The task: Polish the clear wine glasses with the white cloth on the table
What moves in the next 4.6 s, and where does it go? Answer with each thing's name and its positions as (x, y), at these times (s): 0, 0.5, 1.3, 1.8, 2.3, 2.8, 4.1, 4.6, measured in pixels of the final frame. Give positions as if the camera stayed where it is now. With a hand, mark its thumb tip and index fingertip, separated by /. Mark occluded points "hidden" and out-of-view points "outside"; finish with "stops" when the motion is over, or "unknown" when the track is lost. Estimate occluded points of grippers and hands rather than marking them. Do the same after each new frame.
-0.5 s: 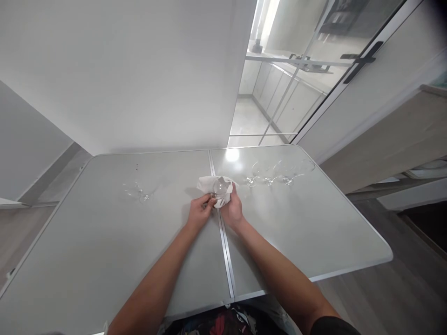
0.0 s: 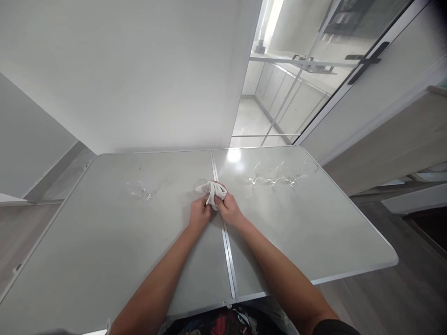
white cloth: (214, 192) (219, 194) (213, 212) (211, 202) (213, 201) (243, 186) (222, 194) (223, 194)
clear wine glass: (206, 190) (208, 191) (204, 193) (205, 192) (205, 192) (199, 189) (201, 200) (201, 197)
left hand: (210, 201)/(212, 206) (209, 196)/(206, 188) (194, 188)/(204, 185) (198, 189)/(202, 183) (197, 188)/(202, 182) (200, 192)/(192, 178) (214, 198)/(209, 195) (214, 196)/(209, 194)
right hand: (214, 196)/(210, 185) (218, 197)/(212, 190) (211, 203)/(211, 207) (210, 205)/(212, 205) (212, 204)/(213, 205) (246, 180)/(242, 179) (218, 196)/(215, 190) (220, 196)/(218, 193)

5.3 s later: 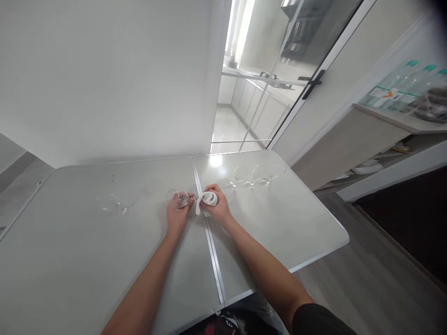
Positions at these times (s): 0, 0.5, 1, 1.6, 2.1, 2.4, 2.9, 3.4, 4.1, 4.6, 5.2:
white cloth: (207, 199) (204, 203) (202, 208) (248, 207) (253, 207) (254, 206) (259, 213) (143, 250) (184, 202) (200, 195) (214, 189)
clear wine glass: (181, 199) (183, 201) (191, 203) (239, 198) (243, 198) (245, 198) (249, 199) stops
clear wine glass: (117, 206) (117, 206) (117, 206) (117, 206) (117, 206) (117, 206) (117, 206) (117, 206) (172, 191) (176, 198) (185, 201)
left hand: (194, 199)/(190, 198) (194, 200)/(190, 196) (201, 205)/(196, 196) (193, 200)/(192, 201) (192, 200)/(193, 204) (192, 200)/(193, 204) (191, 200)/(193, 204) (190, 201)/(191, 206) (170, 198)/(173, 190) (176, 198)/(177, 192) (183, 200)/(184, 194)
right hand: (201, 203)/(205, 201) (198, 208)/(195, 198) (202, 209)/(197, 206) (242, 203)/(242, 207) (246, 202)/(247, 201) (249, 201)/(249, 203) (254, 211)/(260, 204) (149, 249)/(130, 230) (175, 191)/(178, 192) unknown

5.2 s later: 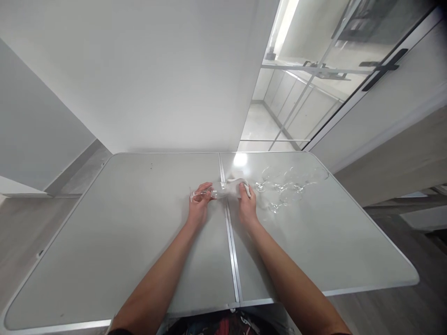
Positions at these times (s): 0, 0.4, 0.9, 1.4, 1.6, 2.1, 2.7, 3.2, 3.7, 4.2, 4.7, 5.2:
white cloth: (240, 186) (230, 195) (223, 198) (220, 200) (226, 195) (218, 202) (223, 199) (223, 198) (227, 196) (231, 195) (248, 192) (238, 189)
clear wine glass: (210, 194) (212, 193) (212, 194) (209, 193) (212, 194) (209, 194) (210, 193) (209, 192) (211, 192) (215, 195) (230, 200) (232, 192)
left hand: (210, 192)/(210, 186) (205, 190)/(207, 186) (208, 192)/(211, 186) (209, 191)/(210, 189) (208, 190)/(209, 189) (207, 189)/(208, 191) (209, 190)/(210, 189) (208, 190)/(209, 188) (207, 189)/(210, 187) (210, 192)/(213, 190) (218, 200)/(228, 209) (224, 203)/(228, 209)
right hand: (242, 185)/(241, 185) (224, 203)/(227, 186) (232, 191)/(225, 181) (219, 209)/(219, 187) (226, 196)/(224, 182) (218, 209)/(214, 193) (220, 208)/(216, 193) (221, 207)/(219, 189) (226, 203)/(224, 184) (227, 199)/(228, 185) (243, 192)/(246, 184) (249, 182)/(243, 176)

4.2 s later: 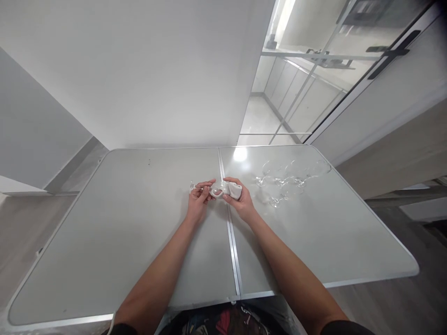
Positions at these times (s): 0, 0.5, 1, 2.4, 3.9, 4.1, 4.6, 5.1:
white cloth: (230, 190) (248, 186) (237, 184) (235, 193) (221, 197) (221, 198) (223, 207) (221, 202)
clear wine glass: (214, 191) (230, 196) (231, 187) (230, 193) (219, 190) (217, 190) (215, 188) (213, 188)
left hand: (208, 187)/(212, 185) (217, 195)/(227, 204) (223, 198)/(227, 204) (226, 205)/(228, 203) (213, 199)/(221, 197) (214, 198)/(221, 195) (208, 188)/(218, 181) (213, 191)/(212, 178)
right hand: (226, 194)/(226, 180) (242, 187)/(245, 179) (249, 177)/(242, 171) (231, 195)/(229, 185) (221, 199)/(217, 187) (222, 199)/(219, 194) (216, 203)/(216, 202) (215, 202)/(216, 199)

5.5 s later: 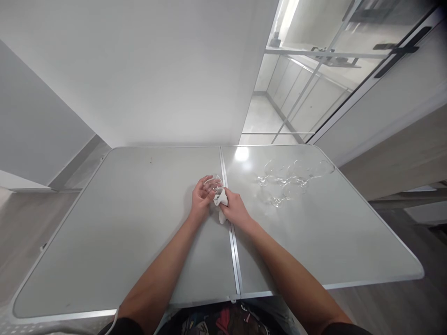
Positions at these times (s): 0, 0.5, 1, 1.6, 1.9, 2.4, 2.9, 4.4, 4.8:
white cloth: (221, 201) (221, 203) (224, 205) (244, 188) (227, 197) (222, 197) (216, 202) stops
clear wine glass: (213, 187) (213, 187) (214, 187) (208, 186) (208, 186) (199, 188) (193, 188) stops
left hand: (215, 191)/(212, 177) (213, 191)/(212, 178) (213, 191)/(213, 178) (202, 185)/(202, 173) (216, 189)/(205, 178) (213, 185)/(208, 184) (206, 183)/(200, 182) (209, 183)/(203, 182) (204, 181)/(200, 181)
right hand: (217, 203)/(218, 199) (216, 202)/(218, 201) (216, 202)/(217, 201) (241, 181)/(240, 185) (232, 183)/(229, 186) (223, 190)/(222, 187) (214, 200)/(212, 186) (213, 200)/(212, 186) (221, 200)/(218, 194)

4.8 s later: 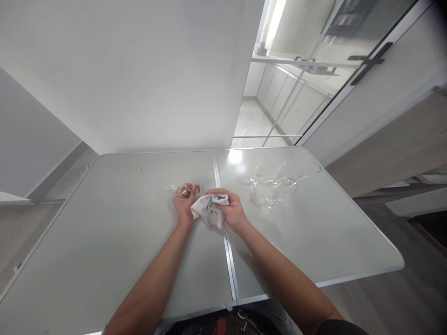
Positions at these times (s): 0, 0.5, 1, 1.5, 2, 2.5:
white cloth: (210, 208) (218, 202) (265, 228) (302, 215) (297, 214) (255, 233)
clear wine glass: (183, 192) (201, 194) (271, 215) (301, 193) (296, 194) (299, 196)
left hand: (197, 186)/(192, 186) (213, 196)/(211, 184) (213, 204)/(213, 190) (212, 204)/(218, 199) (215, 203)/(219, 200) (212, 207)/(216, 210)
right hand: (213, 205)/(211, 199) (212, 201)/(210, 195) (261, 210)/(258, 206) (298, 198)/(297, 203) (293, 198)/(297, 197) (248, 227)/(249, 233)

